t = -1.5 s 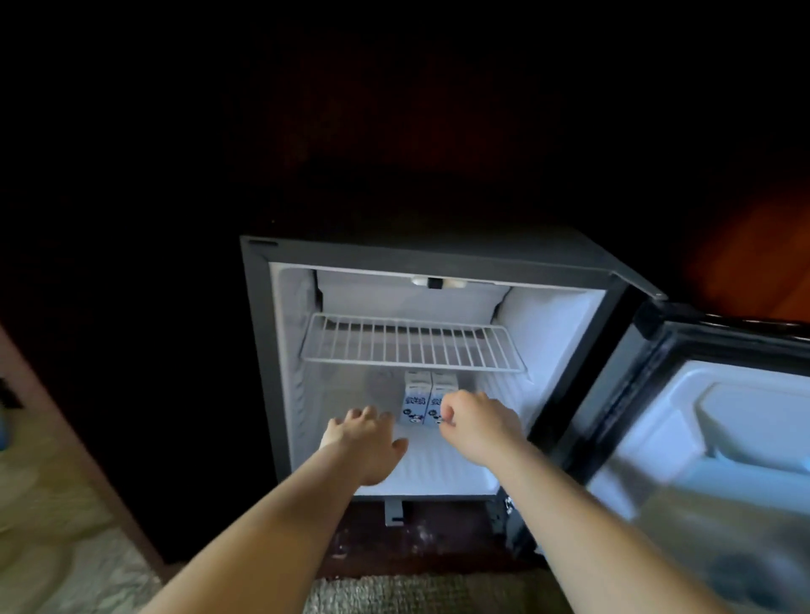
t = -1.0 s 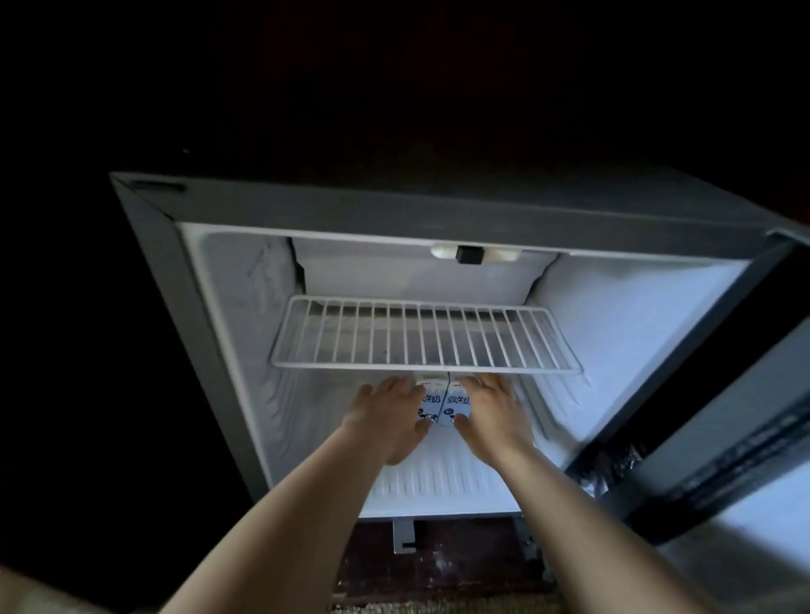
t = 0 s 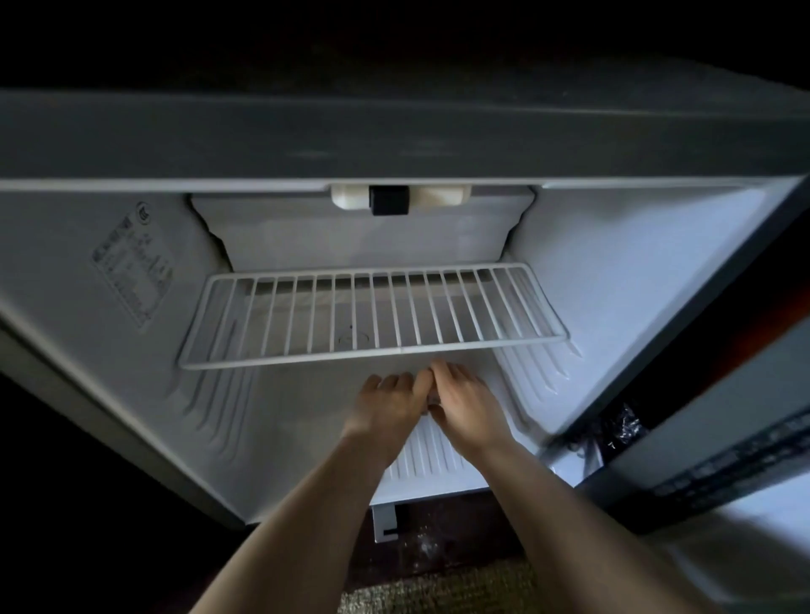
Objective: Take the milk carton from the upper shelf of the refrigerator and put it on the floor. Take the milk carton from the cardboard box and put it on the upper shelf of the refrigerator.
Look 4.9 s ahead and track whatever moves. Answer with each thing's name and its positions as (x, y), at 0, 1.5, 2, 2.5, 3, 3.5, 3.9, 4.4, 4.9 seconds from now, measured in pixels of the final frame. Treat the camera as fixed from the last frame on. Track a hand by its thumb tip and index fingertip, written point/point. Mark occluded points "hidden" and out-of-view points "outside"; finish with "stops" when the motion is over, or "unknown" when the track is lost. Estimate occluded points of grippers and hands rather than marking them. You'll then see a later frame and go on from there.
small blue-white milk carton: hidden (463, 613) hidden outside outside outside outside outside outside
small blue-white milk carton: (434, 400) outside hidden hidden outside outside outside outside outside
left hand: (395, 443)/(407, 399) (541, 571)/(507, 475) unknown
right hand: (437, 403)/(432, 384) outside/(635, 555) unknown

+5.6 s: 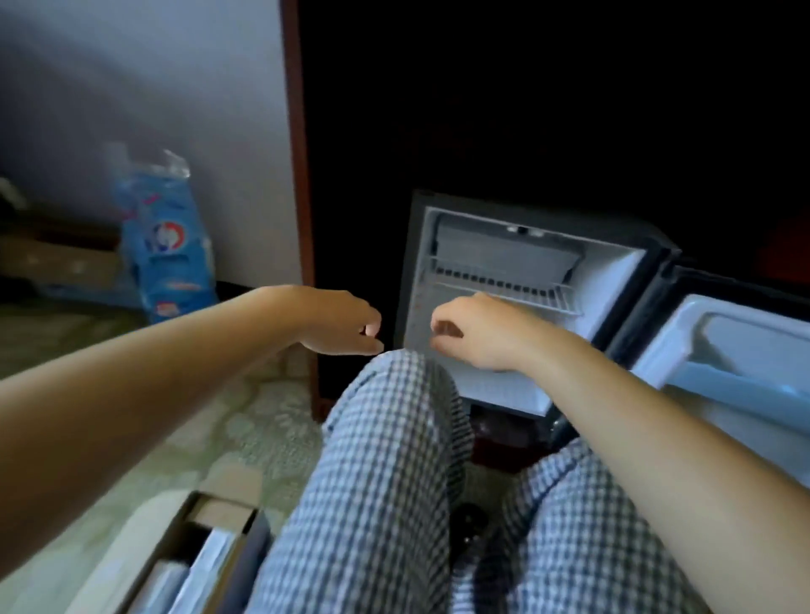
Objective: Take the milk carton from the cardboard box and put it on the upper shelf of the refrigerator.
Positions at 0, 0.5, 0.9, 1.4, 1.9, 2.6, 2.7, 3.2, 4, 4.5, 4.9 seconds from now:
small blue-white milk carton: hidden (157, 578) (157, 578) (167, 576) (170, 571) (142, 581) (142, 580) (128, 571) (225, 381) (412, 236) (476, 234)
small blue-white milk carton: hidden (208, 550) (208, 550) (203, 561) (201, 556) (176, 551) (175, 554) (182, 548) (274, 345) (463, 227) (509, 245)
left hand: (387, 347)/(374, 339) (217, 462)/(214, 453) (166, 558)/(165, 546) (166, 579)/(147, 577) outside/(141, 613) (147, 592)/(116, 601) (147, 592)/(119, 601) (138, 582)/(114, 587) (244, 366)/(238, 341) (416, 237)/(410, 216) (472, 245)/(470, 223)
right hand: (430, 339)/(442, 347) (236, 438)/(249, 440) (210, 516)/(205, 513) (210, 560)/(191, 545) (197, 553)/(187, 540) (208, 545)/(182, 536) (208, 545)/(176, 537) (198, 537)/(178, 528) (271, 358)/(266, 327) (462, 245)/(472, 221) (504, 273)/(521, 248)

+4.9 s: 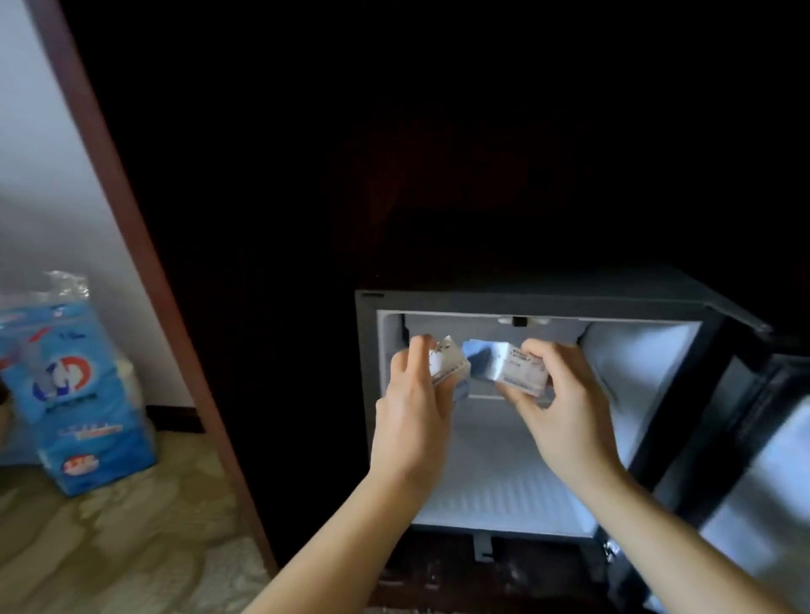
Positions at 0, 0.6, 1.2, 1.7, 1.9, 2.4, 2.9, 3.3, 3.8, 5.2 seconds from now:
small blue-white milk carton: (449, 367) (456, 348) (442, 348) (438, 342) stops
small blue-white milk carton: (504, 365) (486, 354) (475, 350) (469, 343) stops
left hand: (446, 370)/(438, 336) (447, 349)/(449, 316) (431, 365)/(424, 325) (428, 354)/(422, 328) (428, 352)/(421, 326) (439, 362)/(422, 341) (422, 437)/(416, 436) outside/(214, 599) outside outside
right hand: (502, 394)/(520, 354) (474, 366)/(483, 334) (465, 355)/(477, 342) (464, 351)/(478, 340) (465, 349)/(481, 342) (472, 360)/(485, 352) (431, 422)/(434, 434) (253, 580)/(254, 559) outside outside

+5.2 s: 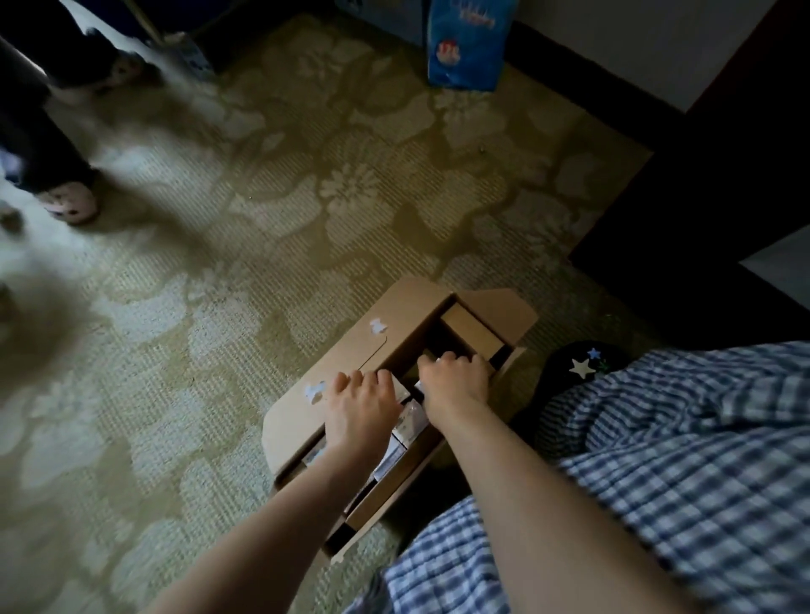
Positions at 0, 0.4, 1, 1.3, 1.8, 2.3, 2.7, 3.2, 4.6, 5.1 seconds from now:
small blue-white milk carton: (397, 390) (380, 390) (594, 358) hidden hidden hidden outside outside outside outside
small blue-white milk carton: (420, 387) (418, 353) (635, 244) outside hidden hidden outside outside outside outside
left hand: (400, 398)/(381, 376) (386, 395)/(365, 379) (557, 306)/(531, 260) outside unknown
right hand: (427, 392)/(428, 358) (421, 330)/(433, 311) (712, 217)/(676, 191) outside unknown

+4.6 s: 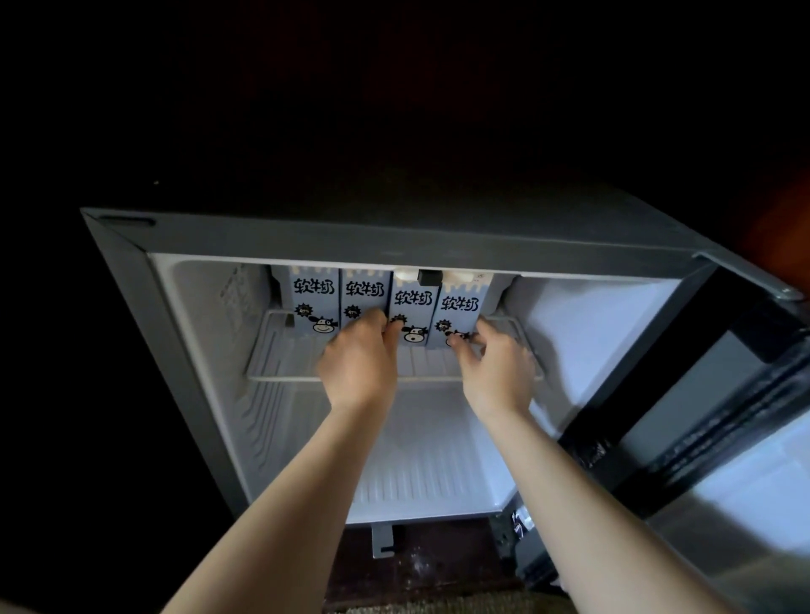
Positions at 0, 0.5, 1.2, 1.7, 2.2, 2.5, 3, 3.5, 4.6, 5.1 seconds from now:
small blue-white milk carton: hidden hidden hidden hidden hidden hidden hidden hidden (297, 492) (478, 335)
left hand: (392, 315)/(378, 332) (390, 315)/(378, 334) (360, 426)/(335, 427) outside unknown
right hand: (454, 331)/(460, 326) (457, 323)/(463, 339) (393, 399)/(397, 406) outside unknown

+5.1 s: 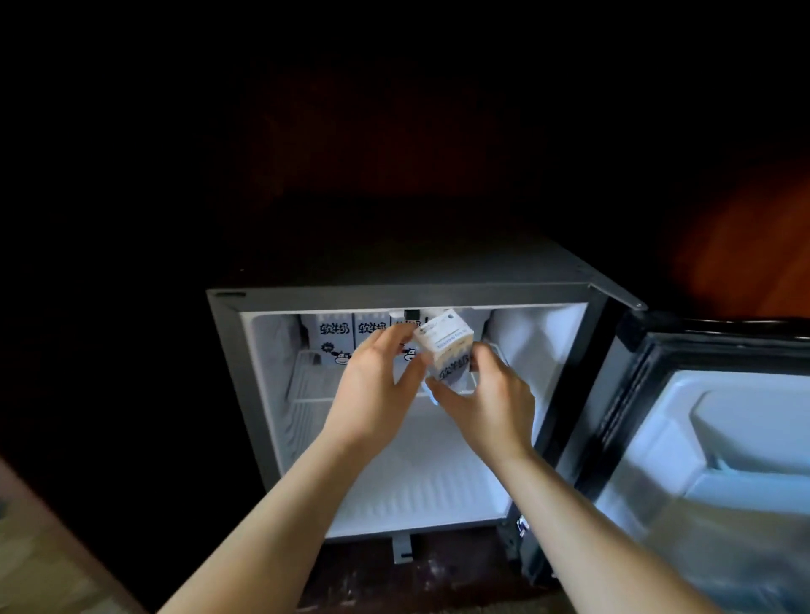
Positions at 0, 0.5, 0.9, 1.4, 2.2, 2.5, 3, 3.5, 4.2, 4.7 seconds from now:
small blue-white milk carton: (447, 351) (488, 345) (481, 339) (478, 337) (477, 333) (473, 338) (473, 338) hidden hidden hidden
left hand: (423, 348)/(417, 318) (363, 370)/(324, 335) (365, 370)/(321, 331) (360, 364)/(316, 327) (364, 379)/(328, 349) (375, 418)/(375, 442) outside unknown
right hand: (428, 375)/(458, 357) (471, 352)/(500, 361) (468, 338)/(493, 345) (473, 339)/(484, 344) (471, 350)/(476, 355) (462, 371)/(477, 394) outside/(254, 605) outside unknown

